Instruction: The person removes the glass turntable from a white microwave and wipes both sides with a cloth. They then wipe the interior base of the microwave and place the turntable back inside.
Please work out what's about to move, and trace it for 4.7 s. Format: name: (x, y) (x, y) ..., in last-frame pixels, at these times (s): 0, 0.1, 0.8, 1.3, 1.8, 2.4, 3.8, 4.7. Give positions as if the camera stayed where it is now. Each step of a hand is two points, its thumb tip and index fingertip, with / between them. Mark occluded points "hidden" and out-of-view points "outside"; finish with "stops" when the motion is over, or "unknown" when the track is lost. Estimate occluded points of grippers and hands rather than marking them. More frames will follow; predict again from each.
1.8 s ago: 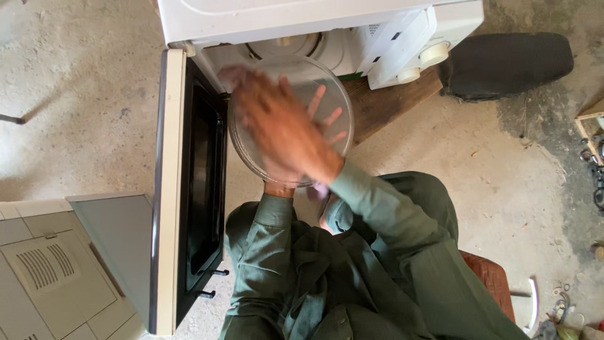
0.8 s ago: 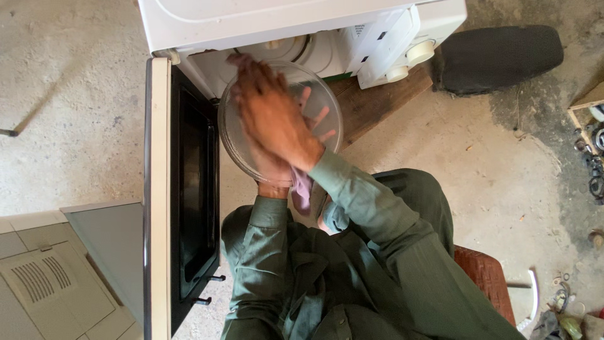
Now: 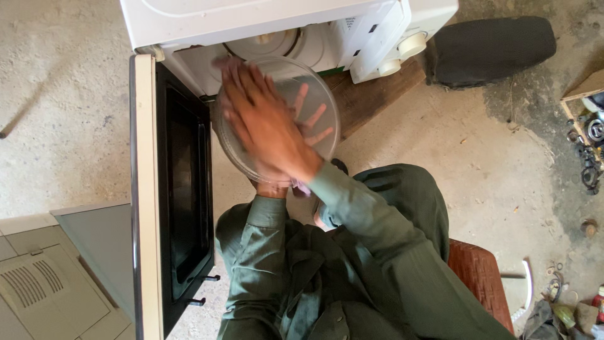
mauve cleaning cloth: (250, 106) (254, 111) (296, 154) (301, 86) (272, 112) (269, 169) (318, 99) (300, 148)
left hand: (236, 119)/(270, 85) (235, 119)/(266, 85) (223, 121)/(256, 83) (234, 122)/(272, 87) (236, 114)/(274, 81) (242, 114)/(281, 82) (233, 122)/(268, 85) (228, 119)/(262, 81)
right hand: (228, 117)/(227, 82) (219, 116)/(215, 86) (292, 172)/(289, 150) (292, 84)/(284, 58) (242, 130)/(222, 107) (256, 184)/(244, 157) (304, 99)/(314, 73) (307, 145)/(304, 126)

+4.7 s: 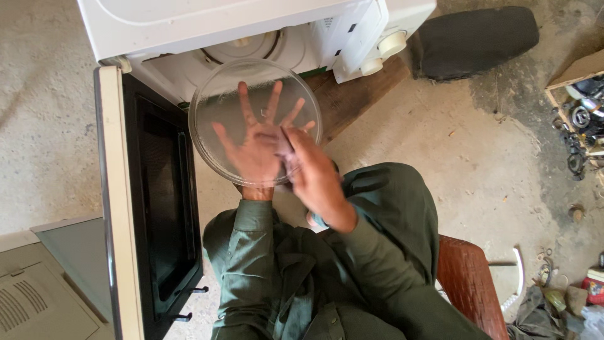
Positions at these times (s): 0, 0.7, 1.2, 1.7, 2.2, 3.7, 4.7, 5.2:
round glass turntable plate: (255, 122) (267, 125) (258, 123) (259, 121) (254, 120) (265, 128) (268, 125) (254, 120)
mauve cleaning cloth: (283, 151) (307, 129) (289, 171) (294, 166) (302, 149) (224, 103) (233, 80) (315, 119)
left hand: (208, 124)/(241, 83) (221, 122)/(258, 84) (212, 123)/(245, 85) (215, 127)/(248, 85) (213, 126)/(242, 87) (223, 128)/(260, 93) (220, 124)/(256, 89) (208, 124)/(236, 83)
right hand: (290, 148)/(287, 128) (328, 90)/(342, 62) (295, 187)/(282, 175) (300, 177)/(290, 164) (306, 167)/(301, 154) (227, 125)/(227, 111) (239, 100)/(222, 87) (315, 122)/(316, 101)

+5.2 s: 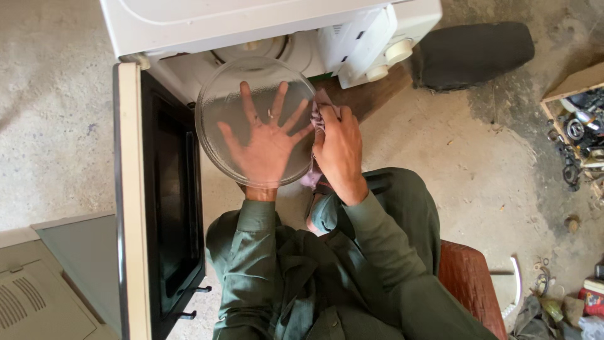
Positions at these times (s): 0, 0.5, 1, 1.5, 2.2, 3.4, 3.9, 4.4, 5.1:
round glass turntable plate: (260, 122) (258, 124) (257, 123) (257, 124) (293, 114) (279, 130) (267, 126) stops
mauve cleaning cloth: (319, 123) (316, 117) (324, 114) (328, 130) (335, 161) (275, 159) (293, 159) (245, 158) (294, 156)
left hand: (215, 125)/(244, 86) (212, 125)/(243, 86) (212, 127)/(239, 88) (215, 129)/(241, 90) (244, 124)/(263, 103) (229, 138)/(258, 97) (214, 131)/(244, 91) (218, 134)/(249, 94) (210, 131)/(240, 90)
right hand: (319, 125)/(320, 106) (313, 102)/(313, 89) (324, 108)/(325, 101) (326, 128)/(327, 123) (337, 145)/(336, 125) (224, 132)/(214, 91) (293, 103)/(302, 77) (227, 165)/(222, 131) (285, 93)/(293, 67)

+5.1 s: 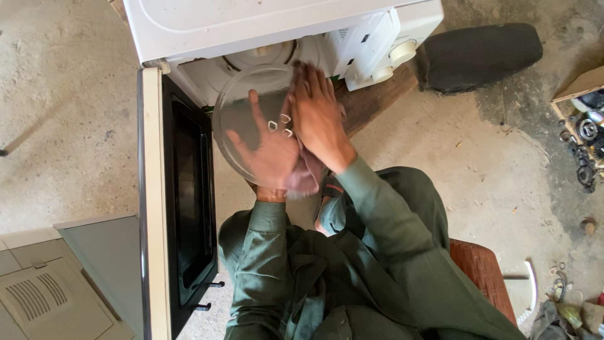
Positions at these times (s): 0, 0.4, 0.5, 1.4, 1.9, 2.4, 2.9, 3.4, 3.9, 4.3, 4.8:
round glass turntable plate: (277, 127) (275, 128) (277, 127) (279, 125) (290, 129) (275, 122) (280, 125) (279, 127) (286, 126) (288, 128) (290, 129)
mauve cleaning cloth: (304, 156) (298, 151) (284, 166) (277, 121) (244, 98) (294, 148) (239, 106) (256, 130) (257, 138) (257, 87) (260, 80)
left hand: (223, 133)/(251, 93) (223, 135)/(252, 94) (225, 135)/(252, 94) (225, 135)/(262, 97) (235, 135)/(279, 97) (222, 128)/(253, 90) (242, 124)/(281, 94) (229, 138)/(265, 96) (234, 126)/(270, 94) (232, 126)/(275, 94) (238, 127)/(281, 98)
right hand: (294, 95)/(301, 69) (286, 166)/(293, 138) (274, 185)/(275, 162) (289, 146)/(294, 99) (243, 135)/(235, 103) (289, 151)/(301, 145) (243, 142)/(238, 110) (232, 144)/(245, 129) (249, 132)/(250, 124) (247, 106)/(243, 94) (251, 98)/(249, 86)

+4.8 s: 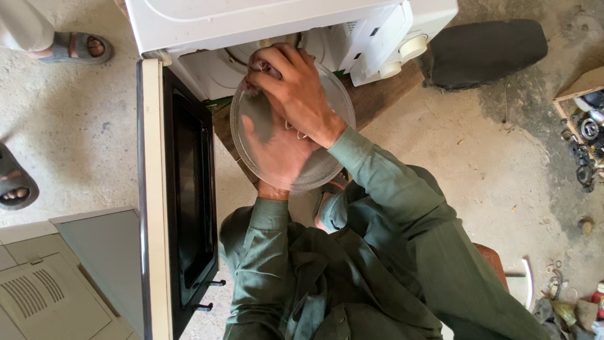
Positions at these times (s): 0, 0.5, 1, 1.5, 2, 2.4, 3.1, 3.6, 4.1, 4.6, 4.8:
round glass turntable plate: (293, 125) (289, 124) (296, 126) (289, 124) (288, 122) (292, 123) (292, 124) (286, 124) (278, 119) stops
mauve cleaning cloth: (263, 74) (255, 88) (256, 95) (241, 145) (245, 149) (250, 112) (253, 95) (264, 57) (313, 121) (227, 121) (255, 72)
left hand: (240, 121)/(284, 93) (237, 121)/(284, 92) (242, 118)/(291, 92) (235, 121)/(273, 86) (245, 123)/(278, 91) (238, 117)/(275, 84) (236, 117)/(274, 87) (231, 122)/(270, 88) (223, 127)/(252, 87) (230, 124)/(264, 86) (226, 128)/(263, 88)
right hand: (254, 92)/(252, 80) (250, 104)/(247, 93) (245, 116)/(243, 104) (245, 156)/(240, 151) (238, 148)/(239, 142) (237, 113)/(242, 111) (237, 103)/(242, 101) (249, 79)/(247, 61) (312, 128)/(315, 106) (237, 139)/(222, 113) (255, 86)/(245, 61)

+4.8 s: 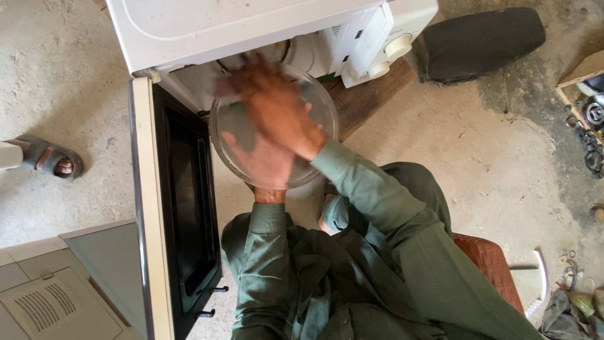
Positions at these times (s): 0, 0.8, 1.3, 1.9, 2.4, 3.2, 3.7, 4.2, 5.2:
round glass turntable plate: (274, 126) (272, 128) (273, 122) (268, 124) (280, 113) (271, 105) (259, 70) stops
mauve cleaning cloth: (243, 81) (214, 160) (270, 79) (337, 147) (345, 132) (338, 123) (330, 121) (324, 122) (323, 139)
left hand: (220, 138)/(254, 96) (217, 136)/(245, 94) (214, 137)/(240, 95) (210, 138)/(235, 94) (193, 135)/(242, 110) (233, 139)/(254, 144) (243, 102)/(261, 100) (248, 73)/(262, 72) (252, 71)/(267, 73)
right hand: (245, 95)/(233, 71) (230, 167)/(210, 143) (274, 91)/(267, 71) (320, 132)/(316, 122) (331, 118)/(316, 110) (331, 105)/(310, 106) (322, 105)/(305, 107) (317, 109)/(303, 115) (317, 113)/(314, 130)

